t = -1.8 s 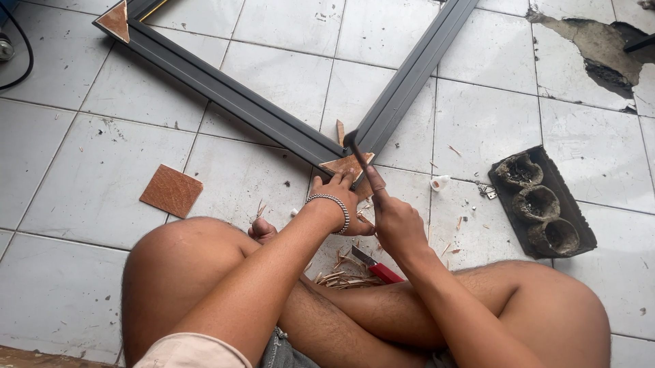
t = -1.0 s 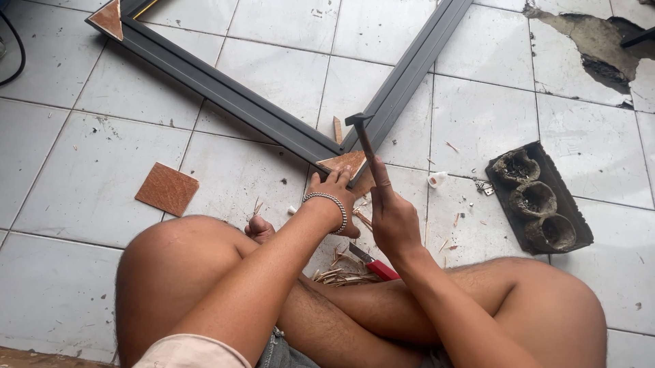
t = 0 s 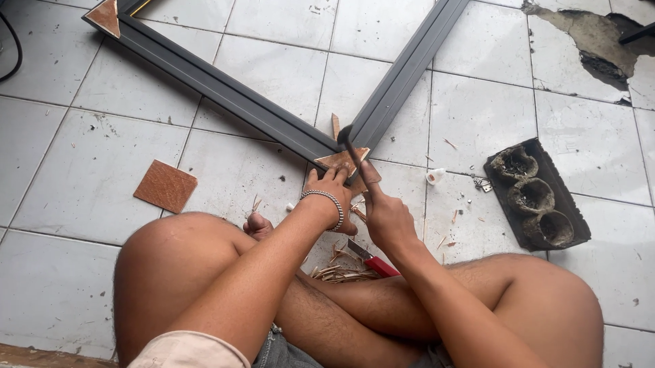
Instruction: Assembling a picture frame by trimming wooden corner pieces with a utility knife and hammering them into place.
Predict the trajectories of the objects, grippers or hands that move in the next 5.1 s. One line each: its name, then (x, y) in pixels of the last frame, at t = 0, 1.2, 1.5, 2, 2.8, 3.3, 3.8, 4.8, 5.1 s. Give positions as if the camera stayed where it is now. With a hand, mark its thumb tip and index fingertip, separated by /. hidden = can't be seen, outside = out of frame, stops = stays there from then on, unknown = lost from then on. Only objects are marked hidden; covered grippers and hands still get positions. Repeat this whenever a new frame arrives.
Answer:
wooden-handled hammer: (358, 164) (373, 190) stops
small nail: hidden hidden hidden hidden hidden (448, 138) (342, 124) (363, 133) (368, 133)
left hand: (355, 231)/(346, 197) (334, 167)/(310, 168) (335, 165)/(312, 166) (334, 156)/(310, 156) (363, 200)/(357, 170) (363, 206)/(358, 177) (338, 136)/(337, 127) (366, 137)/(350, 115) (371, 138)/(356, 119)
right hand: (368, 194)/(362, 162) (395, 134)/(393, 132) (390, 132)/(391, 127) (377, 198)/(373, 190) (468, 200)/(466, 194) (456, 147)/(458, 141) (345, 124)/(345, 118) (365, 134)/(367, 125) (372, 136)/(370, 127)

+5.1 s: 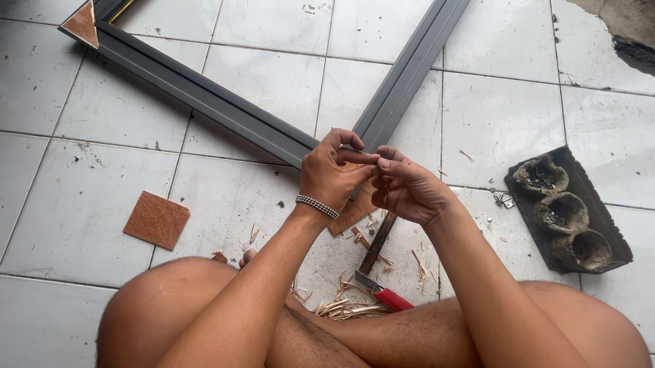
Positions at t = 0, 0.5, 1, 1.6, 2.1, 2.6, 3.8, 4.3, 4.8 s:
wooden-handled hammer: (381, 237) (381, 237) (381, 237) (381, 237) (381, 237) (389, 229) (372, 189) (361, 196) (360, 201)
small nail: (377, 164) (375, 156) (355, 153) (340, 159) (341, 160) hidden hidden hidden hidden
left hand: (380, 171)/(362, 150) (381, 159)/(360, 139) (369, 231)/(370, 211) (369, 238)/(364, 207) (370, 236)/(363, 206) (368, 241)/(362, 212) (368, 259)/(355, 220) (368, 262)/(354, 219) (363, 260)/(355, 218)
right hand: (380, 165)/(378, 152) (379, 157)/(375, 148) (363, 152)/(354, 144) (347, 157)/(335, 131) (348, 158)/(341, 129) (375, 245)/(391, 251) (384, 227)/(385, 188) (377, 230)/(374, 192) (375, 233)/(370, 196)

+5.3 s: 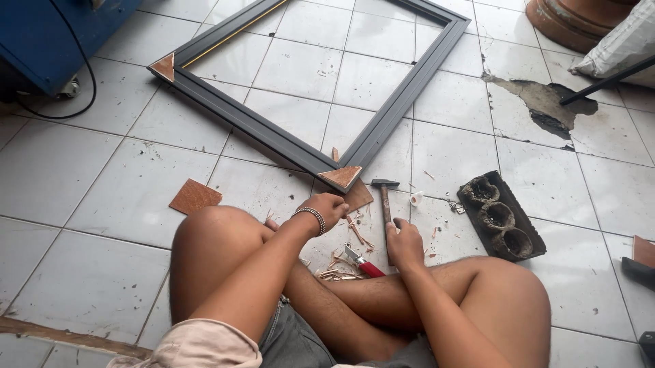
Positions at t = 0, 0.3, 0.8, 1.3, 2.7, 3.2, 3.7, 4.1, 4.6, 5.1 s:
dark grey picture frame: (409, 92) (409, 92) (409, 92) (412, 83) (408, 87) (419, 89) (431, 71) (402, 93) (353, 116) (337, 108)
wooden-handled hammer: (386, 209) (388, 218) (388, 213) (378, 196) stops
rectangular plywood piece: (357, 195) (357, 195) (357, 195) (357, 195) (336, 221) (352, 212) stops
left hand: (346, 206)/(346, 218) (328, 204)/(324, 191) (333, 197)/(321, 184) (326, 168)/(319, 176) (314, 139)/(309, 157) (310, 153)/(304, 169) (268, 132)/(273, 144) (307, 154)/(300, 151) (224, 133)/(225, 142) (241, 96)/(246, 97)
right hand: (392, 223)/(397, 220) (391, 224)/(392, 217) (385, 216)/(378, 209) (370, 191)/(364, 198) (335, 204)/(327, 207) (381, 112)/(383, 116) (365, 96)/(378, 104) (306, 114)/(325, 127) (400, 90)/(404, 94) (370, 94)/(384, 104)

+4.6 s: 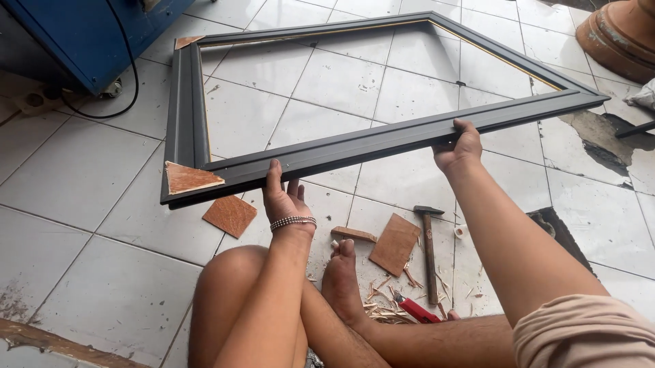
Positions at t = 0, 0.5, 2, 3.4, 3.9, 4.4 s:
dark grey picture frame: (394, 139) (381, 128) (361, 132) (327, 104) (313, 103) (318, 101)
rectangular plywood piece: (394, 244) (394, 244) (394, 244) (394, 244) (390, 249) (410, 211)
left hand: (275, 161)/(271, 167) (296, 121)/(298, 120) (344, 127)/(333, 121) (361, 154)/(350, 153) (347, 153)/(342, 154) (346, 147)/(342, 147)
right hand: (456, 120)/(457, 123) (429, 124)/(439, 134) (548, 174)/(542, 183) (447, 178)/(446, 182) (385, 267)/(402, 216) (428, 206)/(431, 204)

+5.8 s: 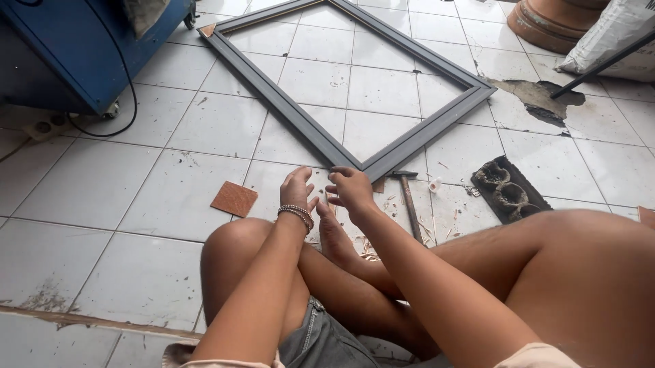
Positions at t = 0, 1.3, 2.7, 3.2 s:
red utility knife: (405, 260) (405, 260) (389, 252) (337, 221)
rectangular plywood piece: (378, 185) (365, 177) (300, 193) (292, 186)
left hand: (311, 169)/(305, 168) (331, 178)/(325, 169) (275, 198)/(268, 191) (268, 197)/(262, 190)
right hand: (329, 175)/(333, 171) (364, 174)/(376, 169) (399, 255)/(399, 248) (333, 215)/(330, 207)

